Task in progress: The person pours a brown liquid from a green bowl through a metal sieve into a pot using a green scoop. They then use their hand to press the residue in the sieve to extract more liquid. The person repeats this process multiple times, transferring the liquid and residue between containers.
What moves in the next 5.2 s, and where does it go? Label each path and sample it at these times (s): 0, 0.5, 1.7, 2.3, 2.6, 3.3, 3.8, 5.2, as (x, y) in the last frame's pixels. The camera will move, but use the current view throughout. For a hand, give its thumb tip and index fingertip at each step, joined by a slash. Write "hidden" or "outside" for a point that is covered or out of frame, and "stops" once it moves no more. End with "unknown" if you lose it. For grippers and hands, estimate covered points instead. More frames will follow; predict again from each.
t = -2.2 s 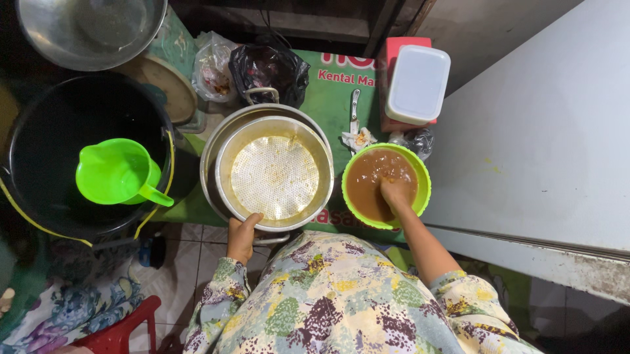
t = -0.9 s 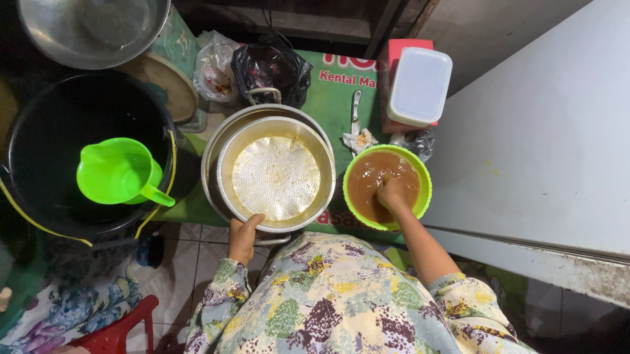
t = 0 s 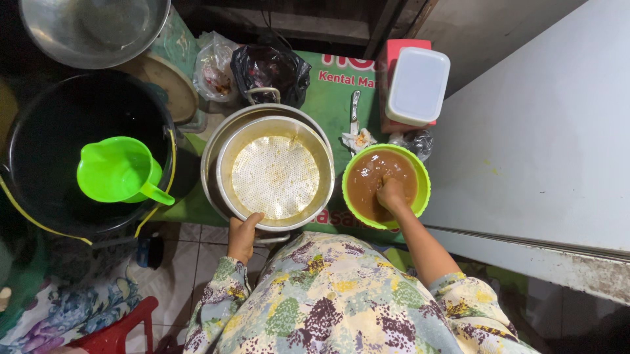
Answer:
green plastic scoop: (119, 170) (119, 170) (119, 170) (119, 170) (119, 170) (126, 154) (314, 114) (399, 175)
round metal sieve: (275, 173) (275, 175) (277, 173) (284, 162) (282, 160) (285, 171) (293, 169) (285, 162)
left hand: (260, 215)/(262, 209) (260, 216)/(262, 210) (260, 214)/(263, 209) (259, 196)/(261, 195) (257, 187)/(261, 185) (253, 195)/(262, 191) (266, 203)/(271, 198) (266, 199)/(267, 196)
right hand: (383, 187)/(382, 183) (375, 199)/(377, 195) (381, 190)/(384, 179) (336, 174)/(334, 165) (211, 179)/(212, 163) (167, 176)/(172, 169) (349, 153)/(349, 138) (390, 196)/(400, 198)

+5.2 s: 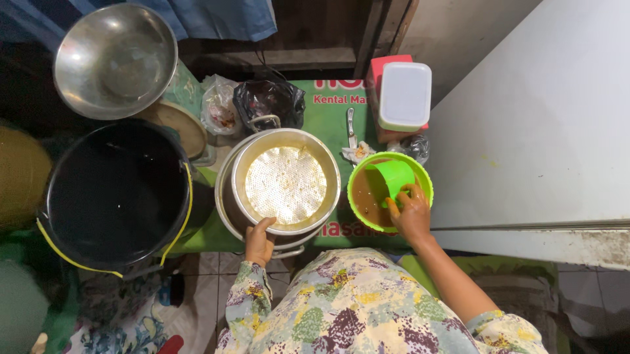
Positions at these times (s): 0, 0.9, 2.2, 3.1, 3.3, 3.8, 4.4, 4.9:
green plastic scoop: (393, 179) (381, 183) (317, 184) (301, 190) (293, 192) (256, 194) (335, 177) (381, 180)
right hand: (389, 201)/(398, 201) (407, 194)/(405, 196) (361, 185)/(369, 181) (349, 191)/(360, 187) (343, 193)/(355, 191) (325, 204)/(332, 200) (393, 178)/(394, 174) (416, 192)/(418, 192)

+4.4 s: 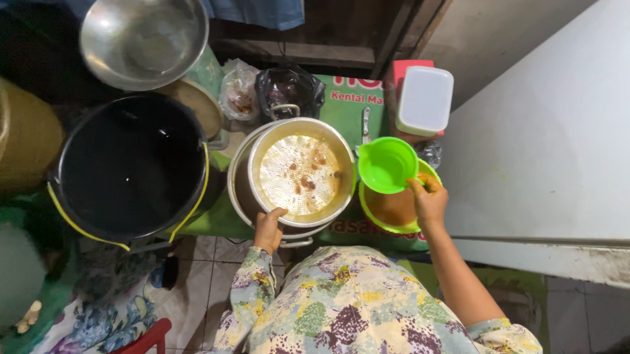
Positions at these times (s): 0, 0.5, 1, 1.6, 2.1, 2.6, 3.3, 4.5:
green plastic scoop: (388, 165) (420, 176) (430, 178) (430, 178) (430, 178) (430, 178) (397, 170) (389, 167)
lime green bowl: (401, 196) (401, 196) (403, 193) (404, 196) (392, 196) stops
right hand: (411, 180)/(412, 177) (429, 197)/(430, 198) (428, 221)/(434, 207) (415, 227)/(419, 207) (403, 225)/(405, 206) (403, 219)/(404, 205) (393, 198)/(389, 202) (382, 187)/(378, 192)

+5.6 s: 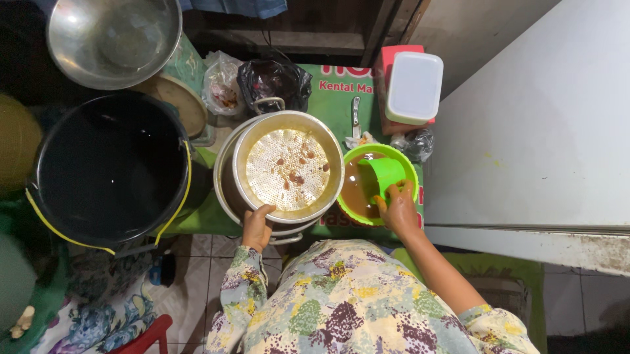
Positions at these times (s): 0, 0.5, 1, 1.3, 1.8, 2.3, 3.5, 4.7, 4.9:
green plastic scoop: (383, 177) (374, 179) (380, 173) (365, 171) (343, 174) (334, 174) (298, 177) (385, 177) (384, 178)
right hand: (376, 199)/(388, 194) (392, 190)/(396, 193) (403, 185)/(403, 186) (393, 184)/(393, 178) (373, 184)/(388, 183) (365, 181)/(380, 180) (335, 203)/(342, 194) (381, 199)/(391, 193) (379, 199)/(389, 192)

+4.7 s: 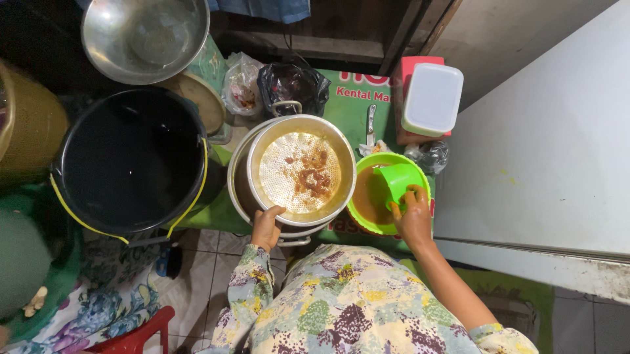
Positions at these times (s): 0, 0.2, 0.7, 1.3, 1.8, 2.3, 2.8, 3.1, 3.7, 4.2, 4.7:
green plastic scoop: (400, 183) (397, 183) (392, 187) (388, 183) (372, 168) (364, 165) (351, 162) (343, 167) (382, 163) (397, 184) (388, 189)
right hand: (392, 205)/(402, 200) (390, 205)/(400, 200) (390, 203)/(402, 202) (412, 196)/(412, 196) (382, 185)/(398, 184) (366, 186)/(381, 183) (353, 196)/(363, 191) (348, 202)/(355, 195) (392, 180)/(406, 180) (390, 207)/(400, 202) (387, 208)/(399, 206)

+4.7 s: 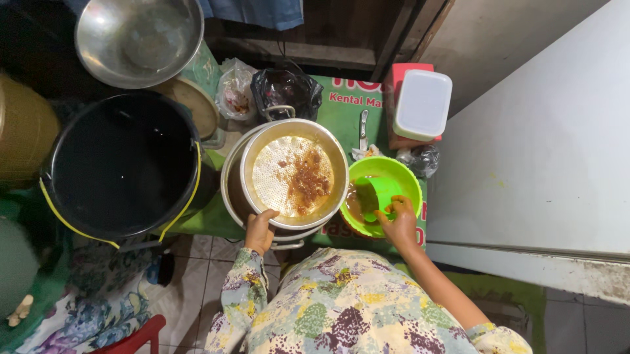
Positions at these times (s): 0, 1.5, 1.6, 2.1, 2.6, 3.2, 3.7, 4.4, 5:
green plastic scoop: (379, 195) (349, 171) (347, 170) (334, 169) (370, 164) (386, 187) (380, 194) (371, 199) (369, 174)
right hand: (378, 213)/(390, 211) (350, 193)/(364, 189) (348, 195)/(362, 191) (340, 204)/(346, 196) (383, 181)/(396, 181) (381, 213)/(390, 207) (379, 214)/(390, 210) (388, 209)/(394, 204) (384, 191)/(397, 190)

